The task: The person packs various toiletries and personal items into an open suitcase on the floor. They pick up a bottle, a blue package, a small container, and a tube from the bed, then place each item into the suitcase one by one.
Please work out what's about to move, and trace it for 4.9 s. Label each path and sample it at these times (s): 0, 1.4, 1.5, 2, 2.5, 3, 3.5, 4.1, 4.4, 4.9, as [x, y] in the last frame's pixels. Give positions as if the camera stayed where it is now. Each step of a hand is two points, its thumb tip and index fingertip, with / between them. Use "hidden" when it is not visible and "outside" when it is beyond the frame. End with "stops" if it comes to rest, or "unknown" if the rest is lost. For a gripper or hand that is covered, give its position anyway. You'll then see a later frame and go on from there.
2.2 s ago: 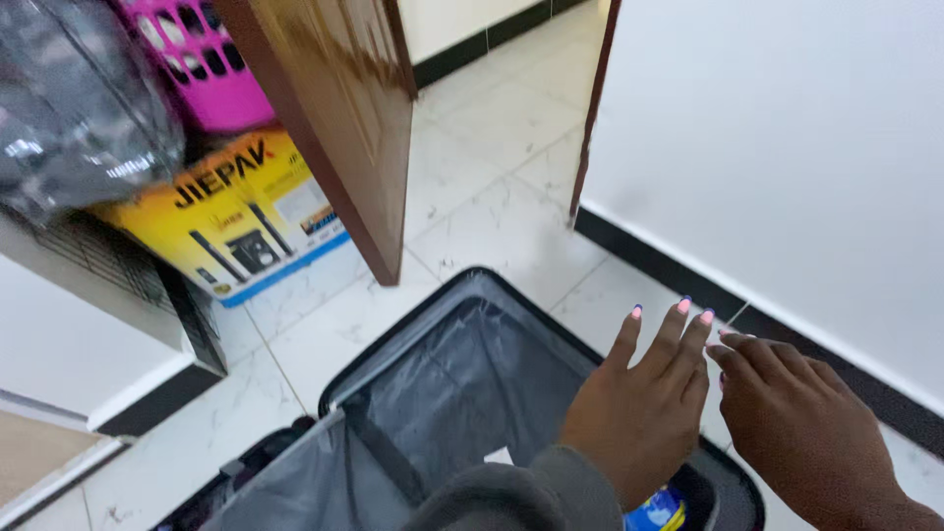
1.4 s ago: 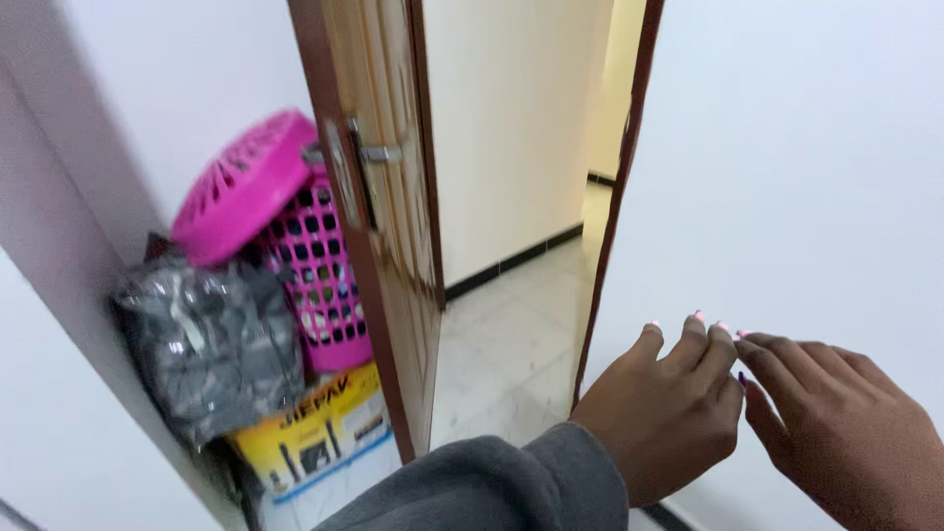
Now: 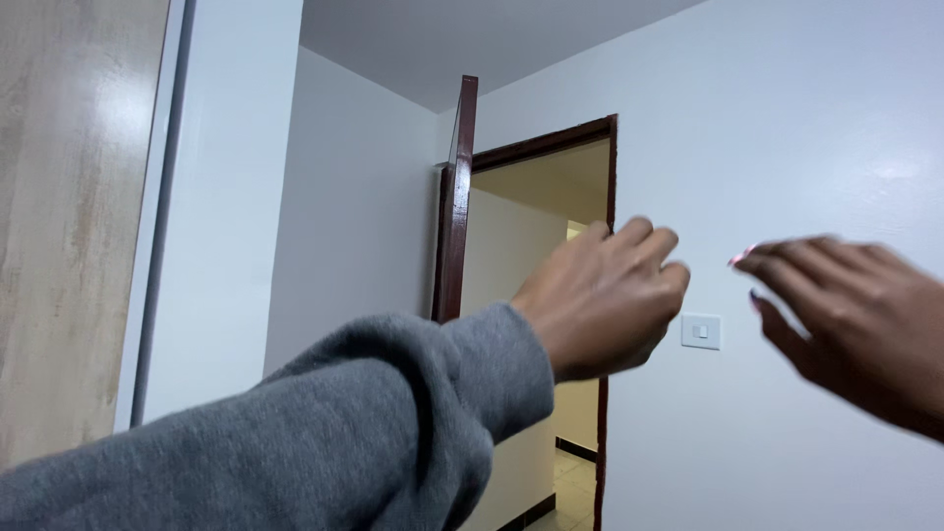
left hand: [648, 291]/[639, 281] outside outside unknown
right hand: [757, 307]/[751, 259] outside outside unknown

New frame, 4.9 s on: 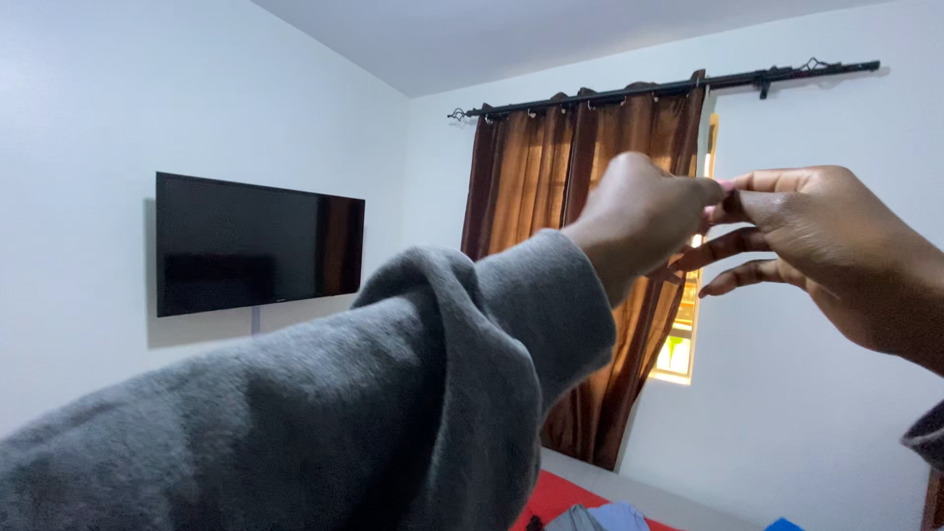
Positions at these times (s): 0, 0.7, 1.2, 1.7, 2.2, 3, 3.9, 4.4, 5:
left hand: [719, 191]/[704, 223] [802, 257]/[787, 293] [807, 301]/[806, 331] [797, 418]/[813, 453] outside outside outside outside outside
right hand: [722, 188]/[701, 220] [802, 253]/[782, 287] [832, 314]/[821, 338] [921, 515]/outside outside outside outside outside outside

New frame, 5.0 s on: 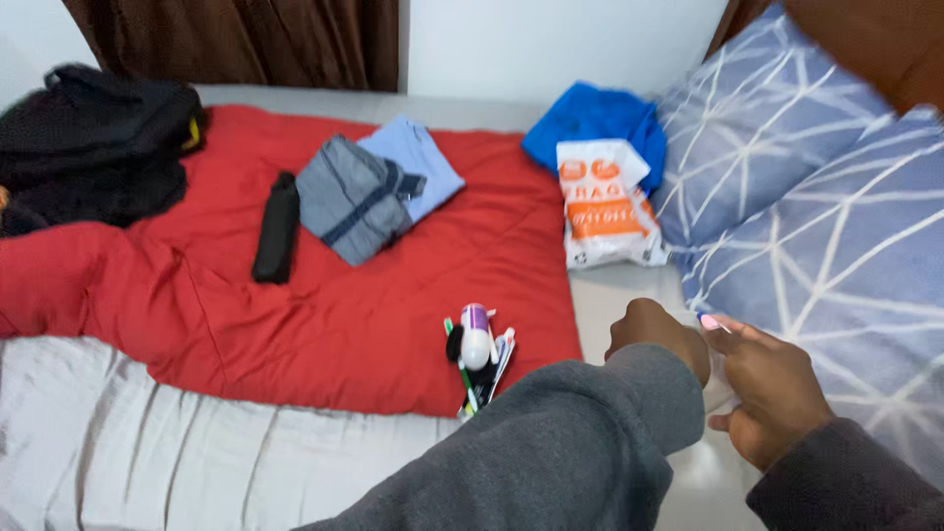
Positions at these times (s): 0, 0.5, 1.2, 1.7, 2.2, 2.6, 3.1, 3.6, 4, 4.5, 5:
left hand: [683, 332]/[650, 331] [930, 5]/outside unknown
right hand: [709, 319]/[703, 321] outside unknown

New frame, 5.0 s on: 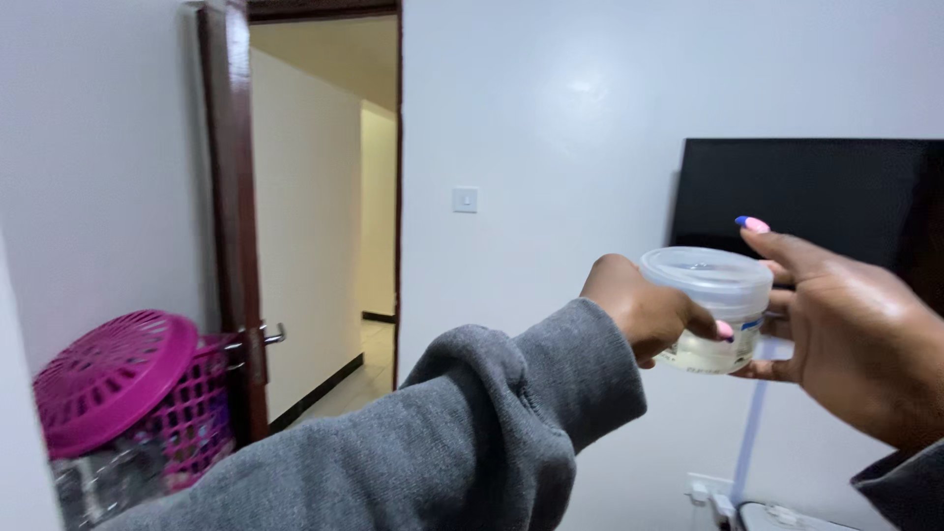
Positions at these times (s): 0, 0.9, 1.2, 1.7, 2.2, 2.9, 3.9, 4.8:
small clear plastic jar with lid: [705, 310] [512, 319] [439, 306] [339, 286] [296, 322] [363, 381] [397, 501] outside
left hand: [722, 332]/[685, 313] [527, 321]/[503, 304] [452, 296]/[431, 286] [342, 274]/[308, 272] [275, 317]/[261, 303] [331, 375]/[325, 366] [365, 520]/[358, 499] outside
right hand: [747, 227]/[711, 288] [548, 270]/[551, 292] [471, 262]/[479, 281] [381, 261]/[381, 283] [342, 283]/[347, 306] [413, 348]/[412, 361] [421, 453]/[426, 470] outside

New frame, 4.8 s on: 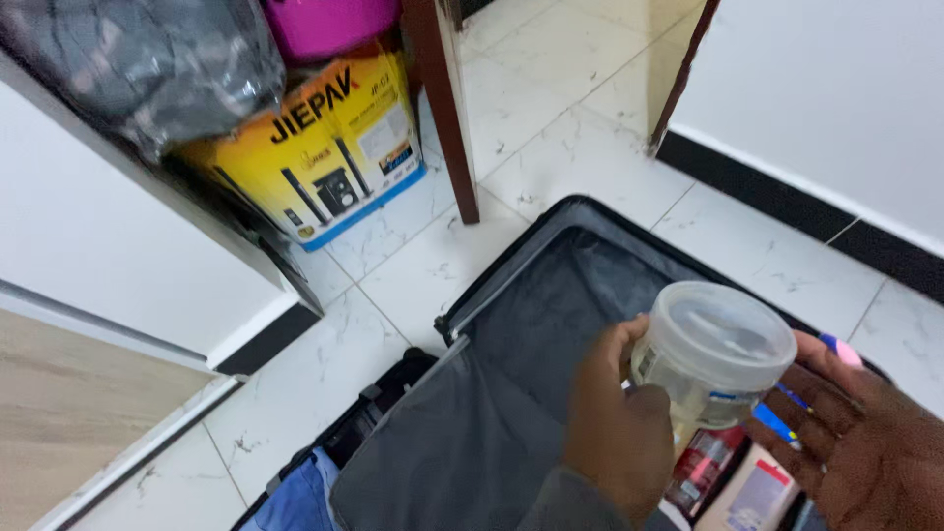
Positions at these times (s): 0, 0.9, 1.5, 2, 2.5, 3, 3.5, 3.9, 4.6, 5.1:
small clear plastic jar with lid: [714, 354] [608, 380] [587, 380] [616, 388] hidden hidden hidden hidden hidden hidden
left hand: [650, 391]/[647, 325] [580, 395]/[582, 370] [610, 409]/[580, 374] [626, 420]/[608, 380] [665, 380]/[645, 363] [817, 348]/[800, 316] unknown
right hand: [836, 347]/[789, 344] [652, 377]/[643, 370] [638, 382]/[622, 394] [663, 417]/[640, 388] [677, 372]/[686, 349] [817, 353]/[823, 301] outside unknown

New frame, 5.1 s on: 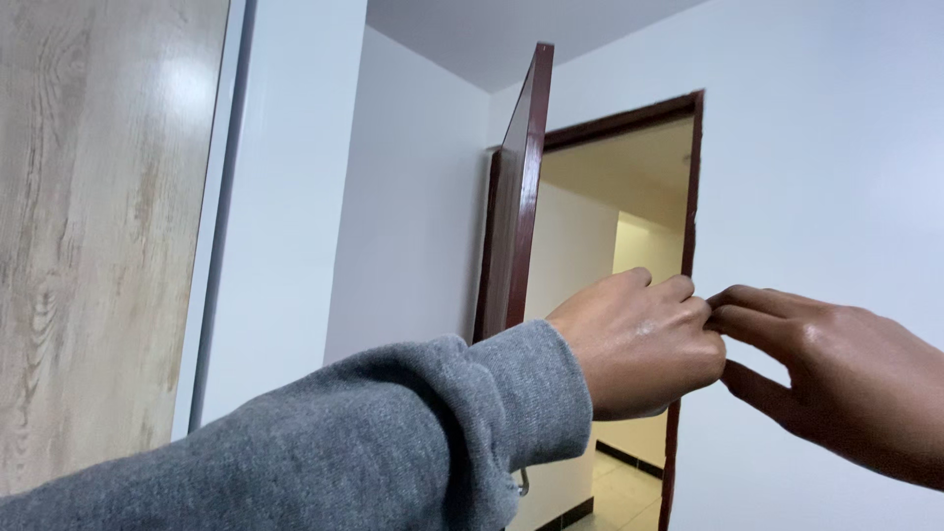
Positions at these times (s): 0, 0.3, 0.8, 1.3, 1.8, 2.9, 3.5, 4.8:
left hand: [677, 356]/[659, 363] [693, 331]/[683, 339] [846, 248]/[840, 246] [830, 209]/[858, 232] [808, 180]/[849, 224] outside unknown
right hand: [733, 380]/[713, 329] [759, 353]/[734, 303] [850, 253]/[847, 225] [913, 261]/[924, 248] [880, 120]/[841, 207] outside unknown

